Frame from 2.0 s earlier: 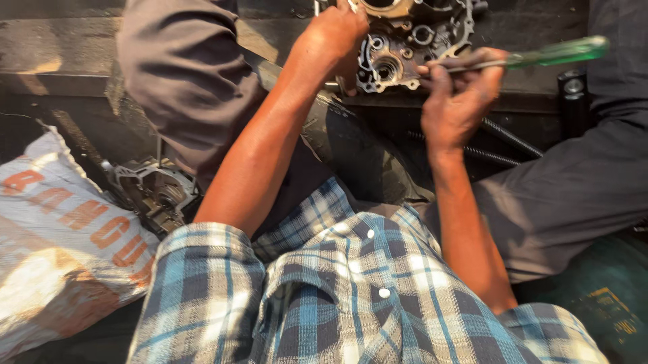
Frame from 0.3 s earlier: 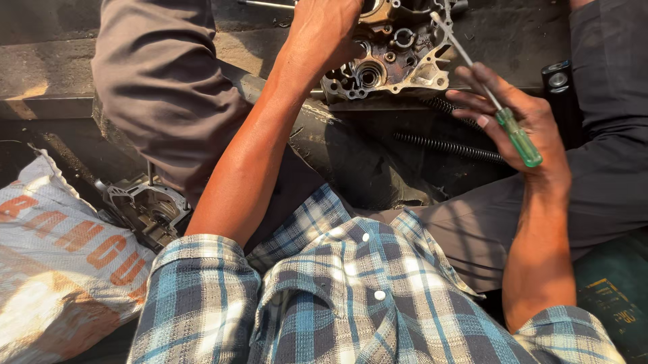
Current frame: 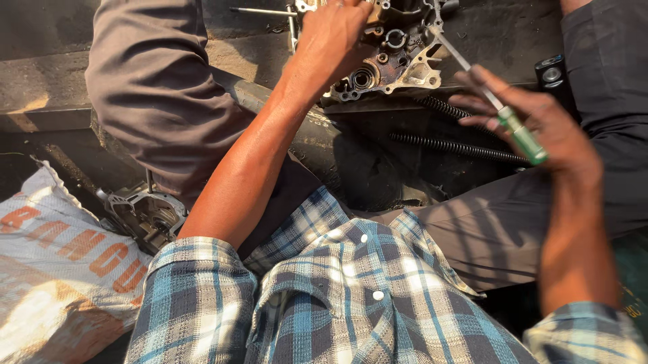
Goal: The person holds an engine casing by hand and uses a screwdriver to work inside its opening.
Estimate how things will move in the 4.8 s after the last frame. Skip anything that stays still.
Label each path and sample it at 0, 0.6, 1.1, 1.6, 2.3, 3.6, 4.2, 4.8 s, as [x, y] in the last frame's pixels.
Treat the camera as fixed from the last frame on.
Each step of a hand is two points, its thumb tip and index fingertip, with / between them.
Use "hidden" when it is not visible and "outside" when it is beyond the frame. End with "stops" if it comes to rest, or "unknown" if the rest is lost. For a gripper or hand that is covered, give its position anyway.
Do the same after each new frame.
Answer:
green-handled screwdriver: [489, 95] [492, 73] [495, 58] [504, 80] [493, 83] [498, 81] stops
left hand: [367, 45]/[361, 10] [406, 72]/[405, 58] [398, 60]/[392, 61] [407, 71]/[401, 44] [394, 78]/[406, 50] [396, 79]/[404, 51] [398, 82]/[403, 51] [386, 79]/[383, 66]
right hand: [481, 127]/[472, 68] [502, 51]/[498, 19] [485, 58]/[474, 43] [468, 63]/[461, 61] [473, 68]/[443, 49] [462, 76]/[453, 69] [472, 68]/[463, 66] [460, 69]/[454, 66]

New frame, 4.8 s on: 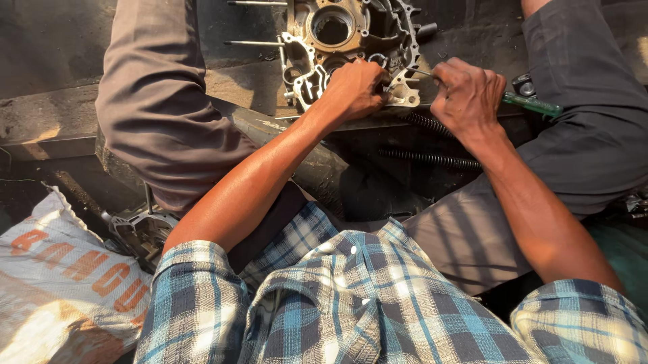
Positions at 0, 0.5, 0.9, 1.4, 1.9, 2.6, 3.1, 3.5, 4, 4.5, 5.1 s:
green-handled screwdriver: [486, 91] [485, 92] [478, 101] [482, 102] [472, 107] [477, 107] [478, 103] [477, 105] [478, 98] [490, 77] [488, 83]
left hand: [378, 95]/[375, 83] [389, 96]/[375, 89] [390, 92]/[377, 83] [371, 98]/[377, 83] [374, 100]/[380, 83] [374, 100]/[381, 85] [371, 96]/[379, 82] [376, 100]/[381, 85] [398, 98]/[389, 79] [390, 84]/[392, 76] [391, 81]/[386, 76]
right hand: [447, 83]/[441, 81] [453, 86]/[445, 85] [446, 94]/[437, 98] [444, 92]/[434, 91] [435, 101]/[425, 98] [438, 98]/[428, 99] [439, 94]/[431, 93] [439, 98]/[434, 97] [438, 81]/[434, 88] [453, 64]/[448, 58] [444, 82]/[443, 75]

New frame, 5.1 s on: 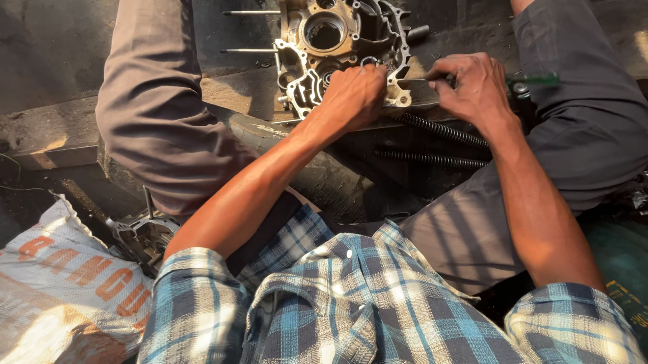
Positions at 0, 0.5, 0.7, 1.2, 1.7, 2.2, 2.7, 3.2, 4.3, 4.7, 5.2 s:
green-handled screwdriver: [478, 80] [478, 68] [476, 66] [485, 80] [478, 101] [476, 102] [485, 73] [481, 74] [482, 77] [477, 86] [453, 110]
left hand: [382, 82]/[377, 77] [375, 135]/[384, 137] [378, 101]/[376, 97] [374, 115]/[387, 66] [375, 110]/[390, 65] [373, 107]/[387, 61] [391, 101]/[392, 95] [401, 96]/[391, 93] [375, 94]/[370, 84] [354, 74]/[361, 60] [365, 59]/[362, 63]
right hand: [434, 81]/[433, 74] [423, 83]/[434, 78] [421, 77]/[433, 72] [427, 90]/[436, 88] [423, 93]/[436, 93] [417, 111]/[423, 102] [435, 75]/[444, 71] [433, 76]/[441, 71] [432, 79]/[441, 73] [428, 82]/[422, 84] [419, 101]/[402, 93]

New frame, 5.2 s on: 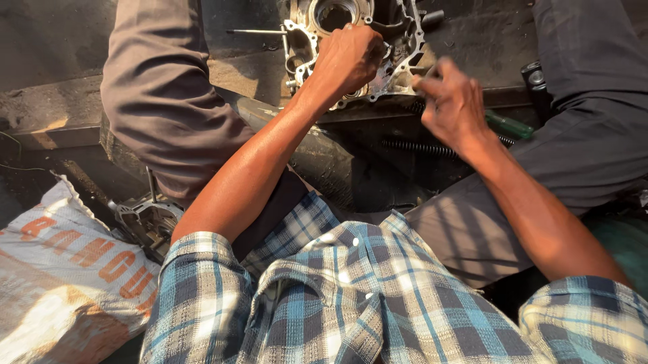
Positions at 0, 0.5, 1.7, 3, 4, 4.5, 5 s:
green-handled screwdriver: [466, 102] [475, 90] [463, 101] [457, 110] stops
left hand: [376, 46]/[373, 51] [371, 67]/[390, 65] [372, 69]/[388, 69] stops
right hand: [430, 91]/[414, 83] [435, 87]/[426, 82] [432, 97]/[424, 95] [425, 105]/[410, 93] [429, 97]/[419, 95] [420, 105]/[406, 97] [422, 106]/[416, 91]

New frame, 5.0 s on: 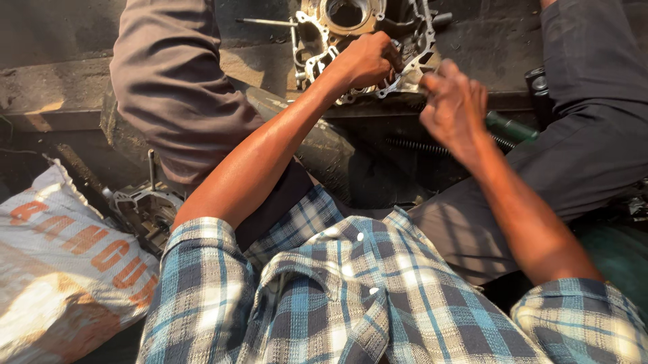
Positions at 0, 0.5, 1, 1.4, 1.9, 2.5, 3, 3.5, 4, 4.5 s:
green-handled screwdriver: [468, 106] [465, 112] [467, 113] [473, 105] [468, 117] [455, 140] [422, 150] [416, 153] [422, 151] [423, 147]
left hand: [381, 65]/[397, 69] [381, 64]/[398, 68] [381, 65]/[397, 67] [385, 68]/[401, 70] [384, 69]/[398, 71] [389, 66]/[395, 66] [393, 63]/[394, 51] [391, 64]/[396, 54] [390, 68]/[389, 54] [389, 68]/[398, 63]
right hand: [431, 105]/[425, 89] [433, 97]/[424, 90] [435, 105]/[425, 92] [435, 104]/[431, 78] [433, 103]/[433, 92] [427, 115]/[414, 101] [408, 118]/[406, 94] [401, 112]/[405, 95] stops

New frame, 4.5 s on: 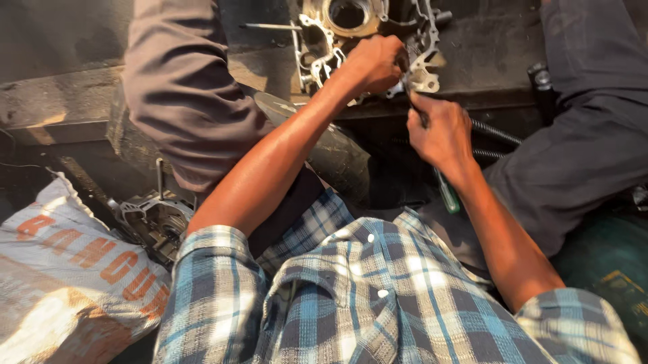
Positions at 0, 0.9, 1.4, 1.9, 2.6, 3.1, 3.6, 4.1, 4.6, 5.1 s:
green-handled screwdriver: [428, 146] [428, 147] [425, 147] [424, 151] [417, 155] [417, 161] [419, 152] [407, 154] [400, 158] [420, 152]
left hand: [391, 67]/[400, 62] [390, 61]/[396, 58] [389, 55]/[389, 58] [390, 56]/[392, 50] [393, 60]/[399, 58] [394, 63]/[394, 58] stops
right hand: [410, 110]/[410, 96] [411, 107]/[410, 92] [409, 101]/[414, 86] [410, 114]/[408, 99] [402, 124]/[398, 105] [398, 132]/[395, 116] [402, 118]/[401, 109] [392, 117]/[394, 113] [384, 120]/[384, 109] [407, 114]/[406, 109]

